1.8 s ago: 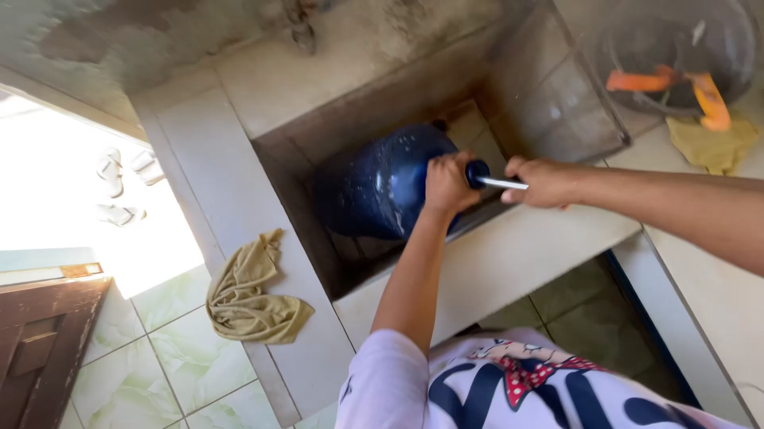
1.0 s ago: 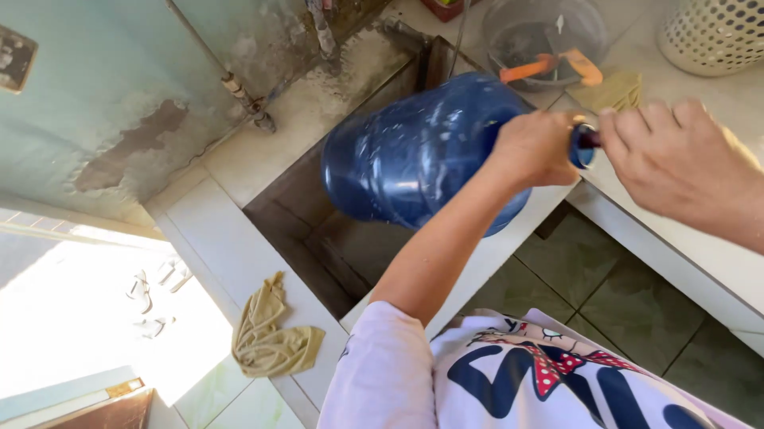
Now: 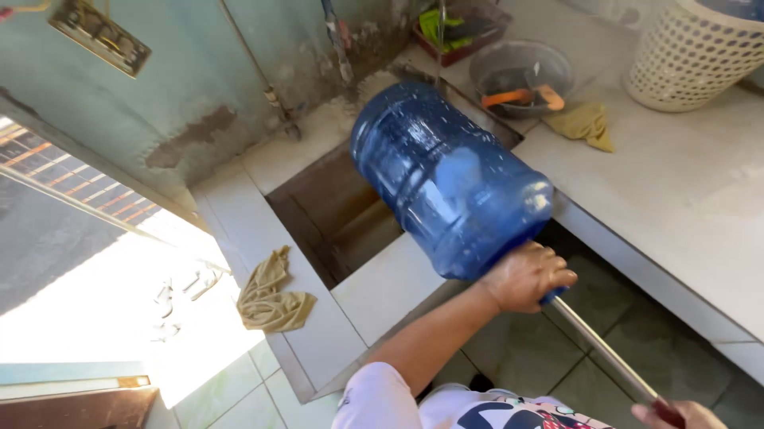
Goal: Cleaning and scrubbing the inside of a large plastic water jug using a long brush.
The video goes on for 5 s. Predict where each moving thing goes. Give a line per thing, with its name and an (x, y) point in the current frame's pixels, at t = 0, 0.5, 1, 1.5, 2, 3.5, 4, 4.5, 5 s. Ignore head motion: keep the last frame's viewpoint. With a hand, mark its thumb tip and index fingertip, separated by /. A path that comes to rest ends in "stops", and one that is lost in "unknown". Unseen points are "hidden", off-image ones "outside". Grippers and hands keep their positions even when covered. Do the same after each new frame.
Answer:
large blue plastic water jug: (451, 181) (444, 164) (446, 161) (448, 165) (445, 166) (457, 156) (456, 164) (457, 161) (449, 163)
long metal-handled bottle brush: (578, 324) (519, 256) (478, 206) (475, 210) (482, 234) (524, 302) (533, 307) (531, 309) (524, 291)
left hand: (543, 293)/(571, 276) (538, 276)/(551, 265) (522, 276)/(541, 263) (522, 277)/(533, 268) (510, 272)/(537, 257) (516, 275)/(526, 267) (525, 277)/(539, 270) (529, 277)/(538, 274) (512, 280)/(530, 266)
right hand: (629, 392)/(645, 402) (566, 348)/(586, 356) (533, 310)/(552, 323) (520, 312)/(540, 326) (532, 332)/(549, 345) (548, 373)/(566, 394) (561, 385)/(579, 403) (564, 389)/(575, 398) (556, 365)/(571, 380)

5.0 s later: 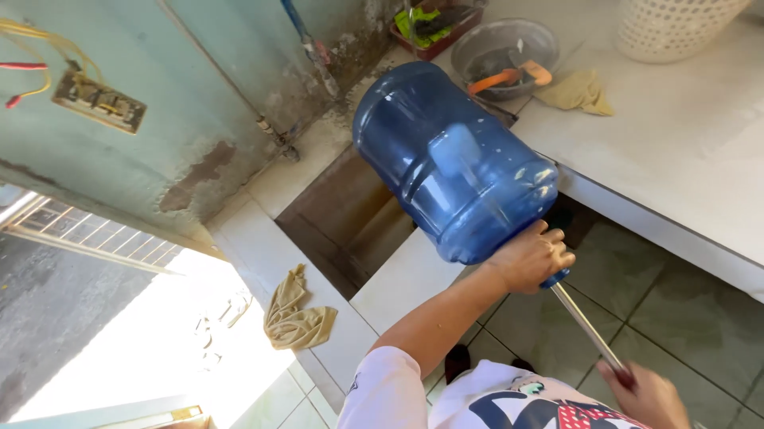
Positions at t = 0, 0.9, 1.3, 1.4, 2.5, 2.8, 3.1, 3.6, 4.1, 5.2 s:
large blue plastic water jug: (455, 163) (456, 159) (458, 158) (461, 154) (432, 172) (430, 180) (429, 179) (394, 211) (407, 219) (423, 264)
long metal-handled bottle brush: (554, 286) (555, 292) (499, 236) (558, 311) (525, 279) (530, 282) (458, 208) (439, 243) (463, 258) (501, 309)
left hand: (537, 280)/(556, 263) (550, 270)/(557, 265) (533, 266)/(558, 251) (528, 274)/(544, 264) (528, 272)/(539, 262) (527, 275)/(539, 264) (534, 268)/(547, 254) (511, 298)/(530, 276) (533, 310)/(546, 296) (509, 298)/(517, 289)
right hand: (599, 363)/(618, 378) (592, 372)/(615, 392) (551, 330)/(573, 339) (591, 386)/(610, 397) (572, 358)/(593, 369) (584, 360)/(603, 366) (530, 297)/(550, 295) (526, 320)/(541, 314) (547, 353)/(567, 353) (553, 387)/(577, 388)

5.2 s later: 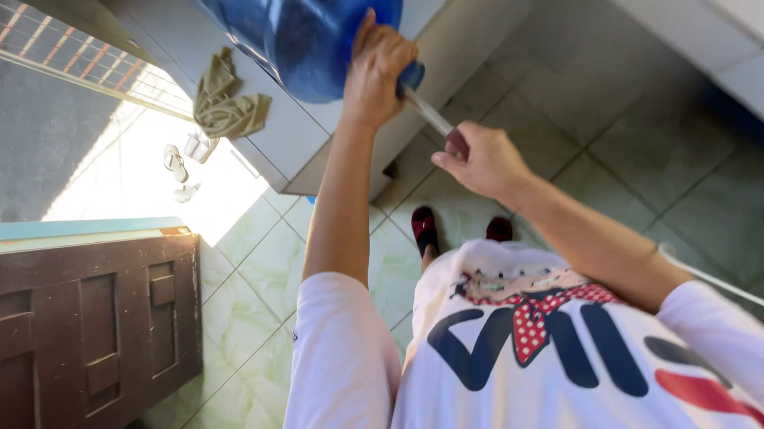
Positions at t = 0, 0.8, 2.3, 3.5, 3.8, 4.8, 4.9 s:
large blue plastic water jug: (298, 26) outside (287, 4) outside outside outside outside
long metal-handled bottle brush: (402, 91) (445, 92) (475, 130) (471, 98) (462, 99) (414, 79) (385, 60)
left hand: (409, 75)/(412, 57) (412, 85)/(425, 53) (441, 121)/(457, 89) (449, 100)/(462, 77) (453, 91)/(465, 68) (435, 98)/(453, 80) (439, 100)/(456, 81)
right hand: (448, 168)/(472, 169) (495, 175)/(515, 175) (517, 194)/(530, 188) (526, 175)/(543, 192) (522, 175)/(547, 191) (459, 145)/(484, 158) (453, 129)/(474, 136)

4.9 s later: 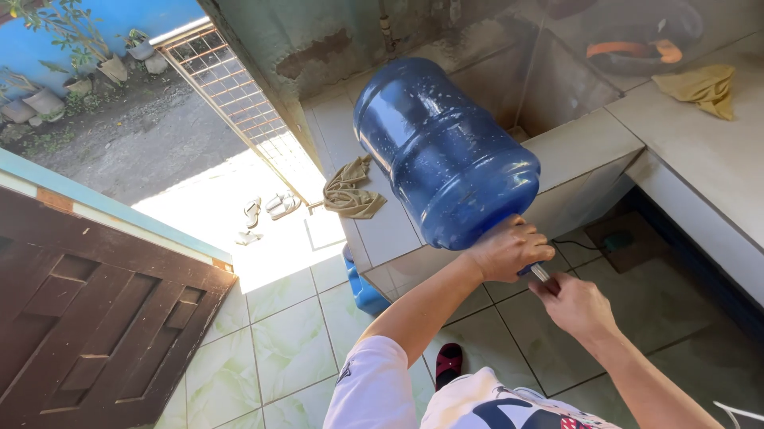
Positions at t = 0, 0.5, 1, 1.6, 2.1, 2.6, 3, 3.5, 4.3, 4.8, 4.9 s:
large blue plastic water jug: (445, 154) (456, 154) (446, 152) (441, 164) (421, 161) (441, 149) (447, 152) (434, 155) (434, 163) stops
long metal-handled bottle brush: (489, 220) (510, 245) (577, 307) (579, 291) (550, 298) (553, 292) (541, 274) (535, 256) (594, 274) (569, 265) (551, 259)
left hand: (522, 263)/(541, 256) (524, 270)/(544, 262) (532, 259)/(554, 245) (542, 260)/(559, 247) (515, 259)/(538, 242) (524, 253)/(552, 238) (529, 261)/(554, 250) (546, 256)/(562, 250) (526, 260)/(546, 253) stops
right hand: (525, 290)/(541, 303) (539, 316)/(557, 329) (625, 391)/(645, 416) (642, 361)/(661, 378) (589, 376)/(607, 403) (583, 361)/(594, 382) (575, 356)/(588, 380) (585, 327)/(603, 346) (669, 313)/(690, 340) (640, 323)/(659, 341) (629, 314)/(648, 336)

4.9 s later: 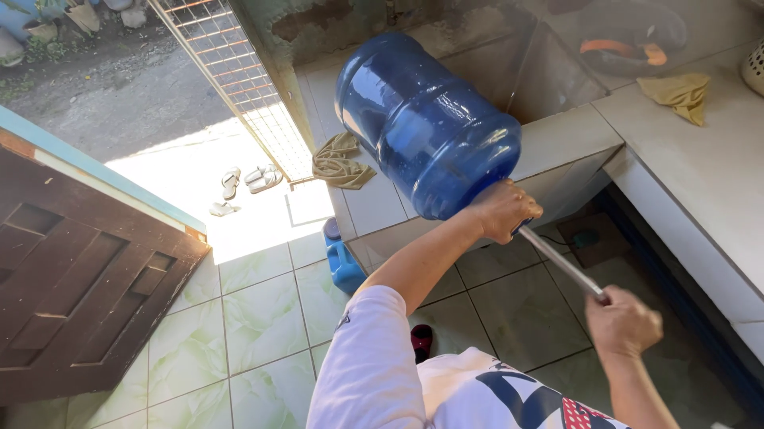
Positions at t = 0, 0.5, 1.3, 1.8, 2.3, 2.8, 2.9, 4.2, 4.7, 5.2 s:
large blue plastic water jug: (427, 126) (428, 124) (441, 125) (437, 121) (452, 126) (449, 129) (446, 123) (446, 126) (447, 131) (453, 126)
long metal-handled bottle brush: (525, 232) (510, 227) (533, 249) (538, 284) (546, 270) (538, 253) (526, 260) (550, 266) (542, 260) (527, 245)
left hand: (504, 229)/(522, 223) (510, 227)/(527, 222) (506, 242)/(531, 232) (511, 237)/(534, 228) (517, 245)/(541, 237) (525, 244)/(546, 235) (529, 240)/(545, 234) (521, 243)/(543, 234) (523, 250)/(546, 238) (523, 255)/(540, 248)
right hand: (588, 285)/(602, 306) (553, 293)/(568, 310) (599, 308)/(613, 323) (562, 349)/(573, 379) (590, 328)/(607, 347) (588, 310)/(599, 318) (551, 320)/(561, 342) (599, 321)/(614, 337) (574, 311)/(589, 332) (581, 299)/(589, 310)

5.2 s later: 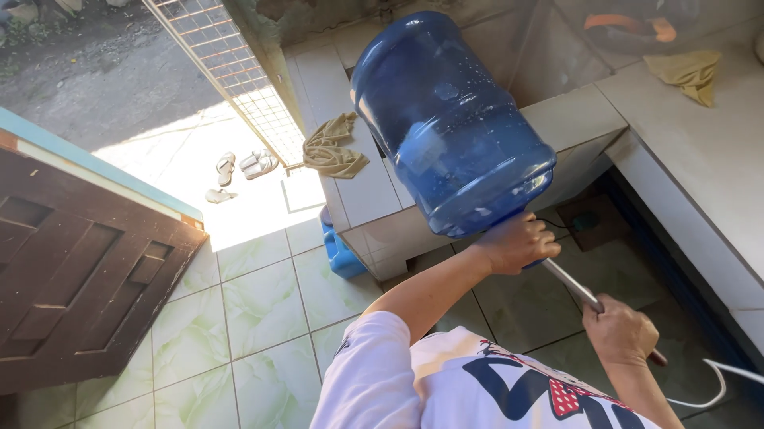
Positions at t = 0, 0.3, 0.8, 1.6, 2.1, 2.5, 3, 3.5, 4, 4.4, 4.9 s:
large blue plastic water jug: (452, 125) (450, 125) (444, 140) (452, 137) (456, 134) (449, 130) (453, 142) (450, 127) (437, 129) (436, 127) (453, 124)
long metal-handled bottle brush: (530, 245) (521, 241) (492, 205) (516, 231) (545, 264) (517, 254) (600, 286) (554, 281) (541, 281) (535, 270) (528, 258)
left hand: (526, 258)/(544, 252) (534, 256)/(544, 254) (529, 270)/(540, 262) (540, 260)/(552, 255) (536, 260)/(557, 251) (532, 259)/(543, 256) (543, 257)/(565, 243) (539, 238)/(566, 226) (525, 236)/(545, 229) (527, 241)/(546, 234) (531, 247)/(548, 243)
right hand: (586, 300)/(594, 311) (538, 302)/(544, 320) (528, 290)/(541, 304) (544, 303)/(556, 316) (591, 322)/(605, 336) (535, 317)/(544, 332) (657, 329)/(671, 359) (576, 348)/(581, 368) (564, 348)/(580, 371) (564, 328)/(580, 354) (550, 318)/(562, 338)

